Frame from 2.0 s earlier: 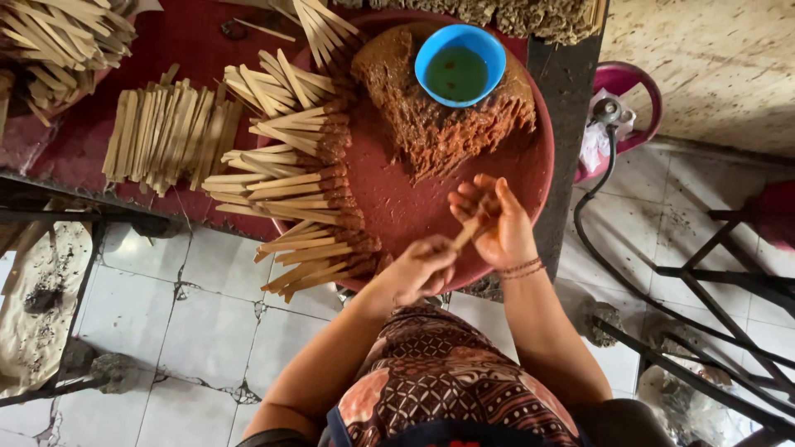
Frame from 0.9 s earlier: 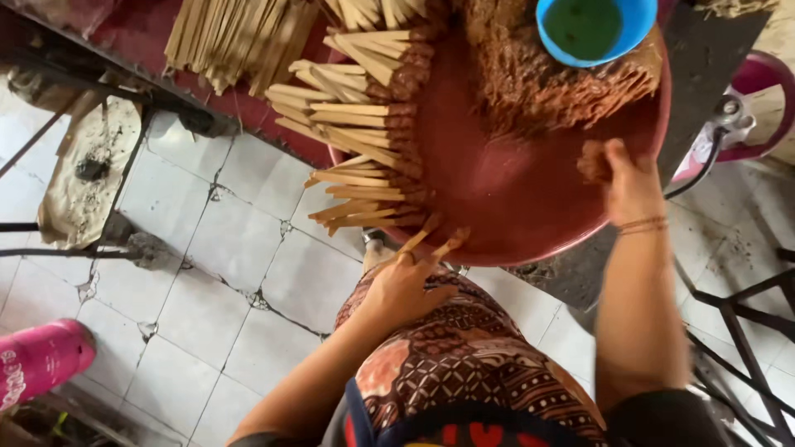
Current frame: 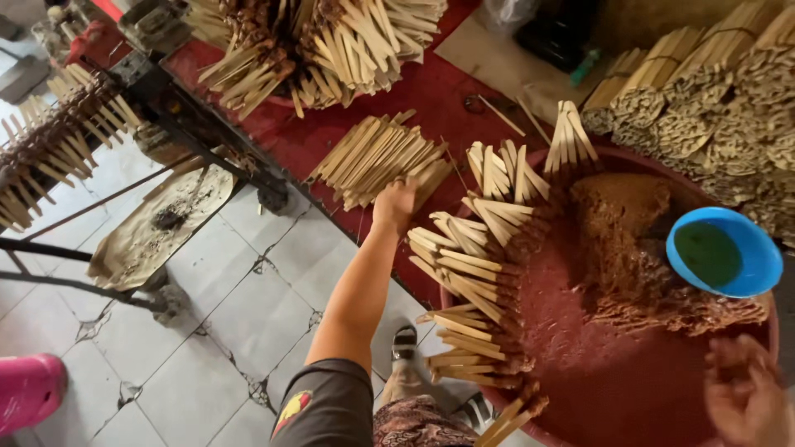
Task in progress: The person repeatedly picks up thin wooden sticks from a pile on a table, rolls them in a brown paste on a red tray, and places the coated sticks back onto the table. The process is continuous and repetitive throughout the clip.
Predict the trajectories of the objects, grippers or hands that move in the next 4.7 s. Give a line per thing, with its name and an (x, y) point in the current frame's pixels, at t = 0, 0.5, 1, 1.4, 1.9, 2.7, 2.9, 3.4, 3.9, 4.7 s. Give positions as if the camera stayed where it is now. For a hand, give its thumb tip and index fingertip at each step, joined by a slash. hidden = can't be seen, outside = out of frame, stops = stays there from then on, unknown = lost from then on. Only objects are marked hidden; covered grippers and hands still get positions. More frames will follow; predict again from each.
flat wooden stick: hidden (458, 226) (604, 413) (620, 394) (636, 395) (606, 394) (551, 409) (520, 430) stops
left hand: (409, 193)/(412, 187) (474, 220)/(477, 232) outside (620, 417)/(624, 418) (624, 424)/(628, 413) (585, 420)/(597, 397) outside/(567, 429) outside/(544, 422) (389, 208)/(392, 204) (401, 190)/(403, 190)
right hand: (739, 355)/(732, 338) (606, 369)/(623, 348) (670, 386)/(654, 357) (680, 386)/(678, 359) (756, 414)/(688, 367) (680, 344)/(688, 334) (653, 321)/(658, 315) (642, 342)/(647, 336) (663, 370)/(648, 351) (653, 365)/(655, 373)

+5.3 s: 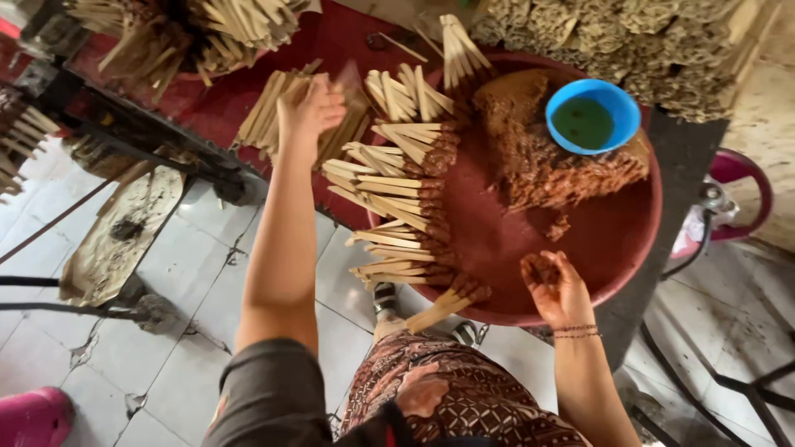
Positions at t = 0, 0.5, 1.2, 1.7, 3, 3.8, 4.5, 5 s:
flat wooden stick: (344, 84) (508, 306) (542, 257) (553, 265) (461, 269) (470, 311) (485, 328) (485, 328)
left hand: (325, 84)/(330, 90) (495, 332)/(497, 337) (526, 280)/(526, 276) (554, 282)/(549, 273) (452, 285)/(445, 270) (492, 353)/(472, 318) (323, 156)/(332, 148) (349, 152)/(355, 145)
right hand: (557, 254)/(545, 253) (562, 251)/(549, 232) (628, 234)/(576, 216) (631, 221)/(606, 228) (554, 114)/(589, 79) (543, 256)/(541, 245) (577, 232)/(574, 233) (581, 246)/(580, 251)

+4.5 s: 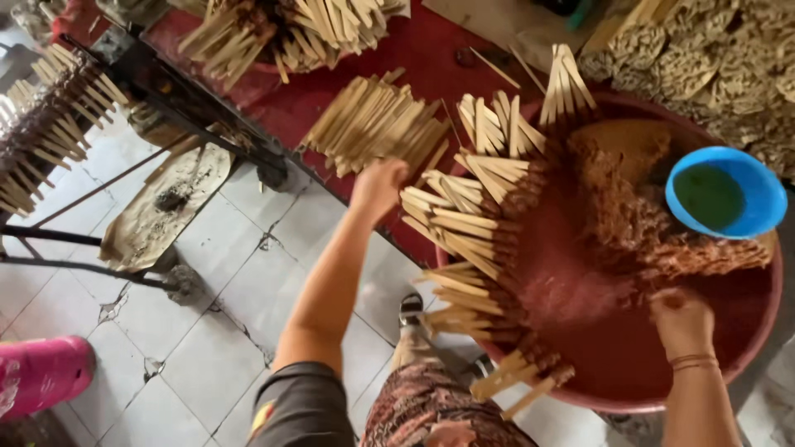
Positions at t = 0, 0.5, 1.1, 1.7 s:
flat wooden stick: hidden (425, 152) (608, 330) (636, 352)
left hand: (392, 178)/(402, 170) (416, 174)/(422, 167) (582, 352)/(588, 338) (606, 362)/(610, 354)
right hand: (656, 304)/(652, 303) (657, 319)/(656, 325) (637, 312)/(633, 293) (726, 351)/(687, 311)

